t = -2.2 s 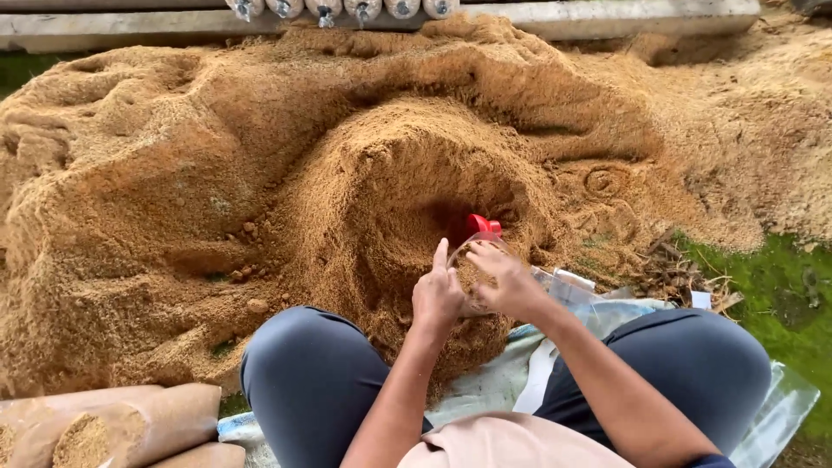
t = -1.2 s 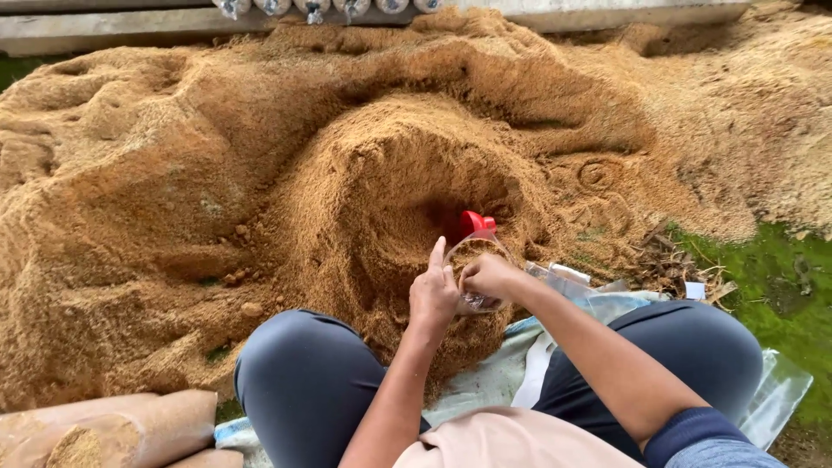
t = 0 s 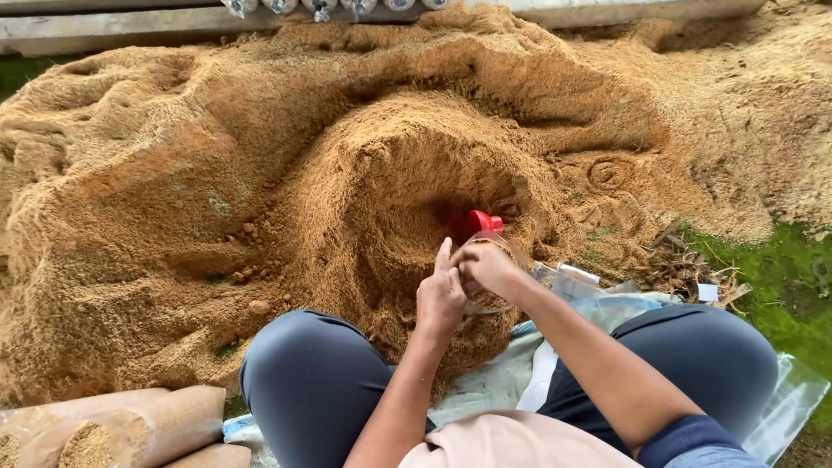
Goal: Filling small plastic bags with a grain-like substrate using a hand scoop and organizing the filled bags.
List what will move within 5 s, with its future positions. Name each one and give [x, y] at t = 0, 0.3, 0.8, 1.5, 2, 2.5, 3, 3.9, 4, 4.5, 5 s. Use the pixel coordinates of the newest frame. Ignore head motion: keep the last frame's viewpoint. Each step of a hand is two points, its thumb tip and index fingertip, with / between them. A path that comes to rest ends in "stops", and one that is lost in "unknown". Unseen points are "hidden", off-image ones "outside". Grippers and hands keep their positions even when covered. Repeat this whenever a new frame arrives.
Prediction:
red plastic scoop: [486, 224] [486, 224] [486, 224] [486, 224] [486, 224] [486, 224] [486, 224] [486, 224] [486, 224] [486, 224] [466, 206]
clear plastic bag of substrate: [486, 274] [480, 271] [486, 270] [477, 272] [478, 273] [479, 273] [485, 273] [478, 270] [476, 270] [486, 272] [486, 250]
left hand: [458, 272]/[452, 238] [456, 270]/[448, 235] [453, 274]/[446, 240] [452, 269]/[446, 238] [482, 274]/[485, 254] [531, 311]/[515, 273] [482, 315]/[489, 305] [481, 316]/[492, 305] [480, 316]/[490, 308] [484, 318]/[494, 307] [496, 296]/[500, 289]
right hand: [464, 263]/[452, 264] [470, 279]/[458, 259] [462, 322]/[455, 263] [461, 316]/[471, 251] [507, 260]/[515, 271] [512, 256]/[520, 274] [516, 258]/[526, 273] [474, 297]/[471, 303] [466, 295]/[468, 301] [505, 191]/[503, 192] [461, 219]/[472, 196]

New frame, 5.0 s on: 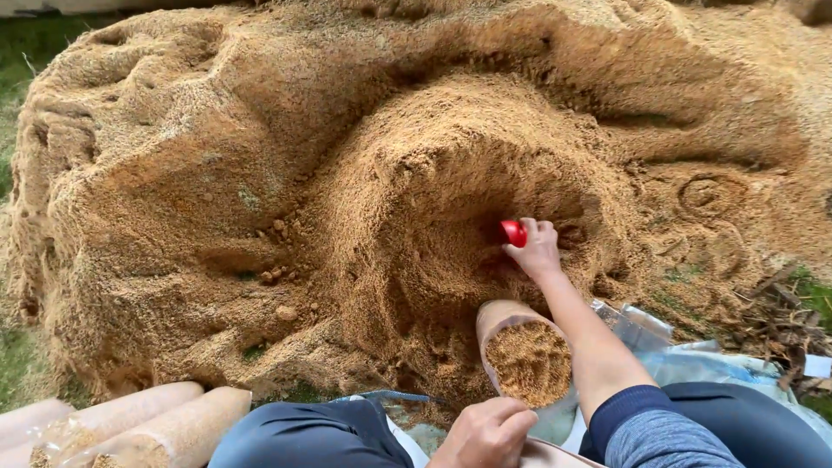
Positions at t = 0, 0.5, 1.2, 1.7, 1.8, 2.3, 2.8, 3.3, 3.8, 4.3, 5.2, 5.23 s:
red plastic scoop: [514, 233] [507, 240] [587, 321] [532, 408] [527, 412] [493, 390] stops
clear plastic bag of substrate: [523, 355] [517, 367] [508, 373] [494, 373] [494, 369] [513, 375] [514, 369] [502, 376] [518, 376] [524, 370] [519, 379] [519, 377]
left hand: [526, 428]/[533, 421] [516, 440]/[524, 435] [503, 417]/[519, 420] [509, 418]/[519, 422] [506, 414]/[519, 417] [509, 418]/[522, 421] [478, 400]/[467, 358] [472, 393]/[455, 346] [473, 392]/[460, 343] [475, 392]/[461, 341] [476, 397]/[469, 343] [476, 397]/[469, 343]
right hand: [505, 248]/[523, 220] [512, 238]/[512, 226] [619, 286]/[615, 265] [525, 384]/[549, 344] [520, 388]/[543, 349] [531, 359]/[570, 348] [565, 348]/[575, 354] [488, 416]/[510, 345] [488, 429]/[482, 357] [491, 404]/[493, 340] [507, 372]/[491, 371] [509, 375]/[492, 376]

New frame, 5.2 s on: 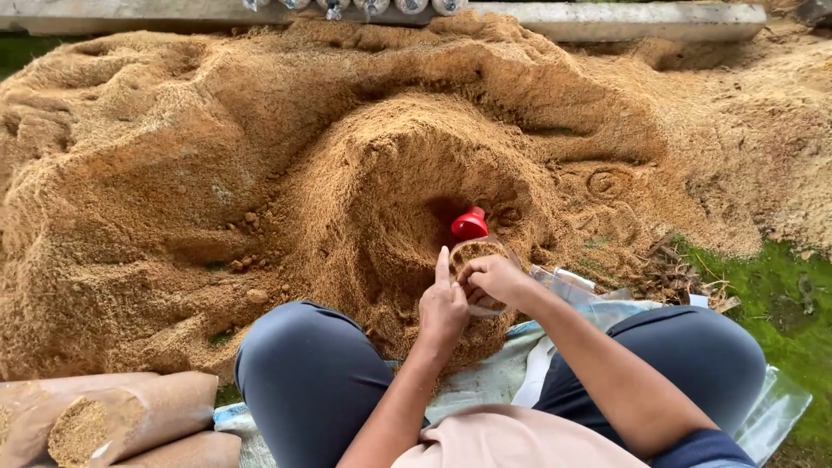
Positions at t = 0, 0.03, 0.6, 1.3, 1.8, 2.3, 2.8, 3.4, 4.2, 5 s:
right hand: [474, 277]/[461, 280] [475, 280]/[463, 284] [489, 279]/[480, 257] [471, 319]/[459, 263] [473, 315]/[481, 252] [475, 321]/[479, 260] [469, 267]/[462, 267] [484, 287]/[482, 291] [466, 282]/[455, 279] [463, 315]/[463, 258]

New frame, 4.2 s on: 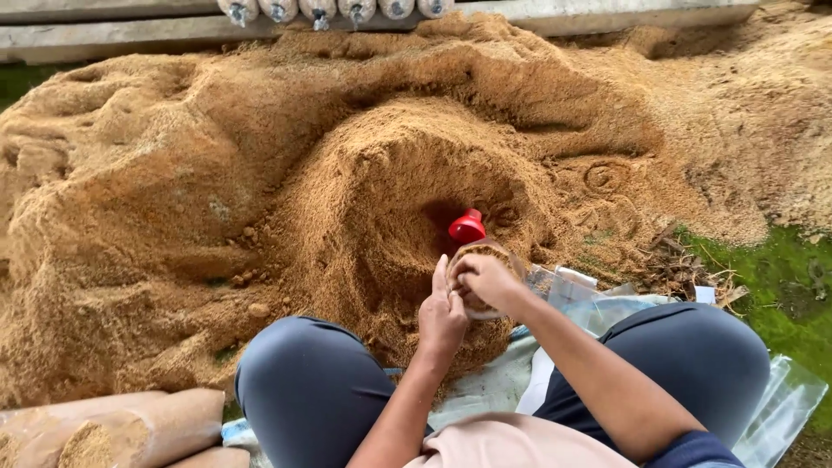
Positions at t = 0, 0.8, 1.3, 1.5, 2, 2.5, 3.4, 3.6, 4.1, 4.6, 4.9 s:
left hand: [454, 295]/[448, 255] [448, 291]/[441, 254] [451, 291]/[440, 257] [447, 293]/[438, 258] [525, 295]/[504, 257] [520, 332]/[519, 286] [451, 266]/[448, 254] [452, 267]/[449, 253] [452, 266]/[451, 254] [463, 273]/[443, 259] [452, 278]/[442, 260]
right hand: [463, 283]/[452, 281] [462, 316]/[459, 260] [491, 275]/[488, 246] [505, 262]/[515, 264] [513, 260]/[518, 271] [515, 261]/[521, 274] [460, 314]/[471, 262] [460, 316]/[468, 257] [460, 319]/[453, 272] [484, 289]/[479, 290] [461, 290]/[455, 292]

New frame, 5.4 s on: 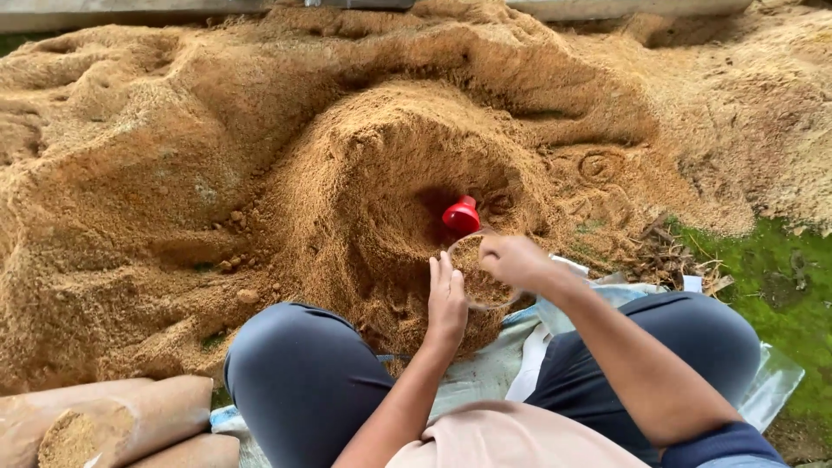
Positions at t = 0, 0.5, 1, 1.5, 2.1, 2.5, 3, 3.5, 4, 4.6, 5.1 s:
left hand: [456, 272]/[444, 251] [524, 301]/[501, 262] [528, 318]/[504, 266] [518, 321]/[497, 258] [523, 319]/[499, 256] [515, 328]/[491, 257] [463, 272]/[447, 255] [450, 264]/[445, 253] [451, 262]/[448, 250] [448, 268]/[442, 255] [442, 267]/[438, 255]
right hand: [487, 260]/[481, 270] [510, 266]/[516, 279] [512, 267]/[512, 284] [513, 262]/[518, 277] [509, 258]/[509, 277] [508, 258]/[514, 278] [511, 263]/[517, 267] [458, 314]/[464, 253] [455, 328]/[447, 275] [465, 265]/[452, 259] [477, 267]/[460, 265]

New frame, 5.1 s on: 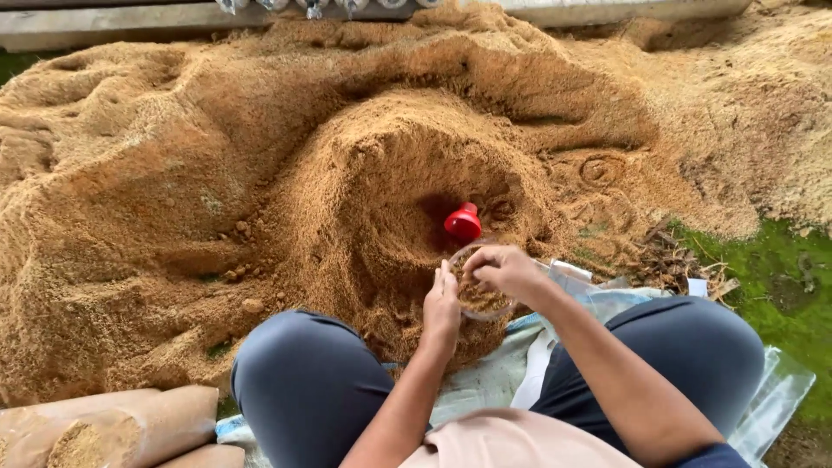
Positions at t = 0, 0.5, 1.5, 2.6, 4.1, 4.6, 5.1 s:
red plastic scoop: [463, 222] [466, 212] [433, 206] [519, 248] [460, 243] stops
clear plastic bag of substrate: [482, 281] [486, 274] [483, 259] [493, 276] stops
left hand: [447, 273]/[443, 261] [456, 272]/[446, 260] [463, 271]/[461, 248] [459, 262]/[454, 250] [459, 280]/[455, 265] stops
right hand: [482, 273]/[465, 271] [484, 222]/[478, 207] [434, 197]/[434, 197] [518, 260]/[527, 228] [466, 333]/[462, 271] [461, 325]/[465, 269] [479, 328]/[478, 265]

